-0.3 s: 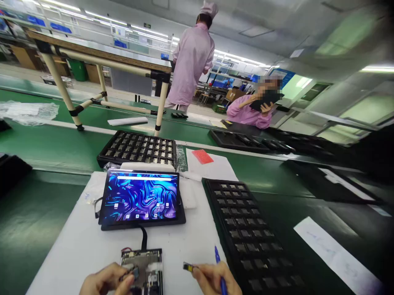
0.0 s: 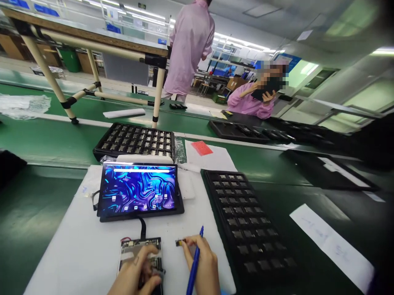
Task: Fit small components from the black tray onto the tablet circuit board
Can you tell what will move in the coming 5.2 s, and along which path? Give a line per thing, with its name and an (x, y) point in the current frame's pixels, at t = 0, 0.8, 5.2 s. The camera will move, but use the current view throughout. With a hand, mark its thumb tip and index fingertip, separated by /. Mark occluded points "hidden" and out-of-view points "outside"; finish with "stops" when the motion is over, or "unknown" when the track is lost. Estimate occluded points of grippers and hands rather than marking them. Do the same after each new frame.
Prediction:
blue pen: (195, 262) (211, 290) (275, 268)
right hand: (185, 241)/(185, 248) (188, 253)/(191, 269) (266, 250)/(285, 264)

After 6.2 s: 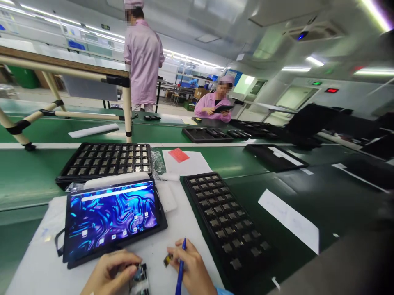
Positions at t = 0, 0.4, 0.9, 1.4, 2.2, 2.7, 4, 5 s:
blue pen: (181, 267) (172, 264) (166, 272) (166, 275) (161, 277) (160, 275) (168, 274) (178, 286)
small black and yellow chip card: (167, 260) (153, 267) (149, 265) (147, 264) (146, 267) hidden hidden hidden
small metal component: (175, 260) (136, 267) (138, 267) (140, 269) (142, 272) (144, 263) (146, 275) outside
right hand: (175, 263)/(168, 264) (156, 262)/(166, 256) (150, 263)/(159, 260) (150, 269)/(158, 261) (148, 273)/(151, 266) (147, 268)/(151, 259) (143, 283)/(158, 278) (158, 293)/(169, 288)

